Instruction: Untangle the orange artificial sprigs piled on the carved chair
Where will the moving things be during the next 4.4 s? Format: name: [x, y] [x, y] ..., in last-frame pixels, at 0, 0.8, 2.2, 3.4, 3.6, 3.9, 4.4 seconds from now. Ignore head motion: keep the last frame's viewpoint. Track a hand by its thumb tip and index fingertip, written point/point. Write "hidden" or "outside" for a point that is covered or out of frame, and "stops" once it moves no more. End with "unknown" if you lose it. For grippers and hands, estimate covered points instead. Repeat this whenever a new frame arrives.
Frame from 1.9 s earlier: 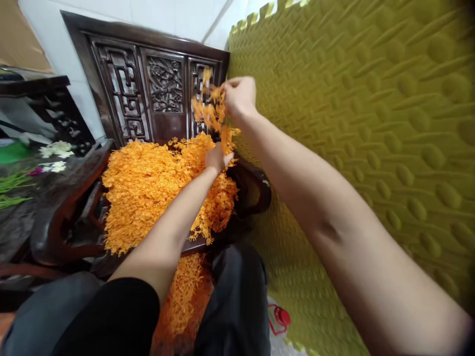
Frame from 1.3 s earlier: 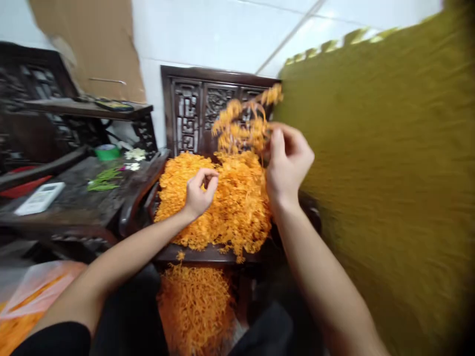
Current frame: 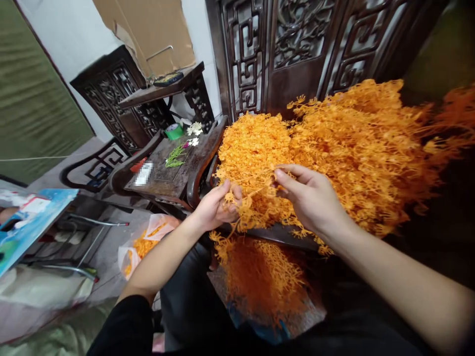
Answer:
orange artificial sprig: [239, 208] [218, 219] [243, 232] [234, 235] [213, 240] [217, 234] [224, 231]
left hand: [232, 180]/[240, 197] [246, 186]/[250, 196] [235, 184]/[236, 191] [260, 212]/[254, 221] [245, 210]/[239, 219] [243, 201]/[240, 210] [244, 197]/[243, 206]
right hand: [272, 172]/[273, 172] [278, 171]/[281, 166] [275, 188]/[275, 155] [254, 199]/[268, 205] unknown

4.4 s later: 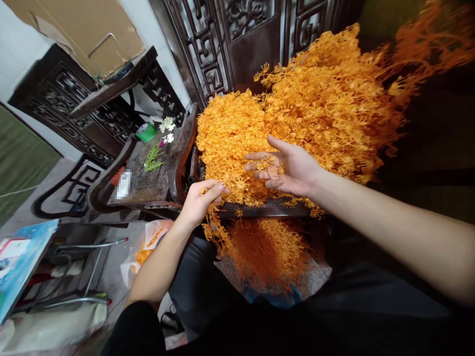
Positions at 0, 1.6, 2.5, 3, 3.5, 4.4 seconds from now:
orange artificial sprig: [215, 223] [220, 232] [234, 208] [240, 204] [219, 223] [245, 212]
left hand: [226, 184]/[228, 193] [238, 192]/[235, 204] [238, 181]/[238, 169] [239, 184]/[233, 181] [209, 170]/[198, 172] [195, 153]/[198, 177]

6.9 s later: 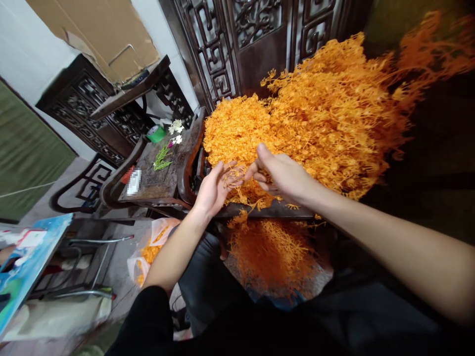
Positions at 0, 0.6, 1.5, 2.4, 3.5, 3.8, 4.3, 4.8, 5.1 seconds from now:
orange artificial sprig: [246, 197] [244, 201] [229, 191] [240, 204] [246, 201] [251, 194] [235, 203] [235, 211] [218, 207]
left hand: [223, 160]/[237, 163] [234, 164]/[241, 161] [213, 159]/[210, 166] [231, 160]/[222, 167] [219, 147]/[229, 144] [250, 179]/[232, 150] [242, 184]/[243, 184] [229, 168]/[220, 166] [227, 169]/[220, 167]
right hand: [254, 146]/[243, 177] [237, 175]/[239, 160] [258, 167]/[251, 168] [237, 186]/[261, 192] [235, 186]/[246, 195] [243, 161]/[244, 169] [238, 189]/[232, 192] [239, 204]/[235, 206] [251, 201]/[253, 206]

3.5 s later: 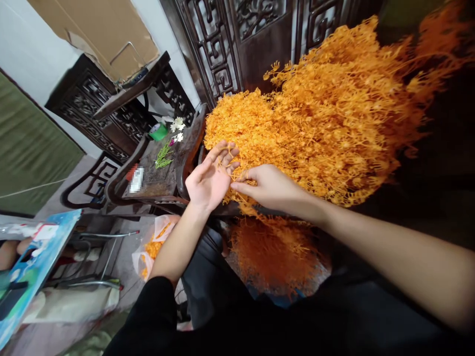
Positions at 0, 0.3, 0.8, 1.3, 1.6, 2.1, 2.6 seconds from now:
orange artificial sprig: [241, 201] [247, 194] [230, 202] [231, 210] [215, 206] [223, 211] [230, 216]
left hand: [213, 147]/[224, 143] [246, 179]/[228, 149] [239, 183]/[240, 183] [225, 167]/[217, 165] [222, 169]/[217, 166] [237, 172]/[236, 180] [243, 174]/[239, 186]
right hand: [232, 185]/[243, 195] [238, 160]/[241, 168] [232, 189]/[228, 191] [235, 204]/[233, 205] [248, 201]/[250, 206] [230, 189]/[236, 171] [242, 165]/[251, 169]

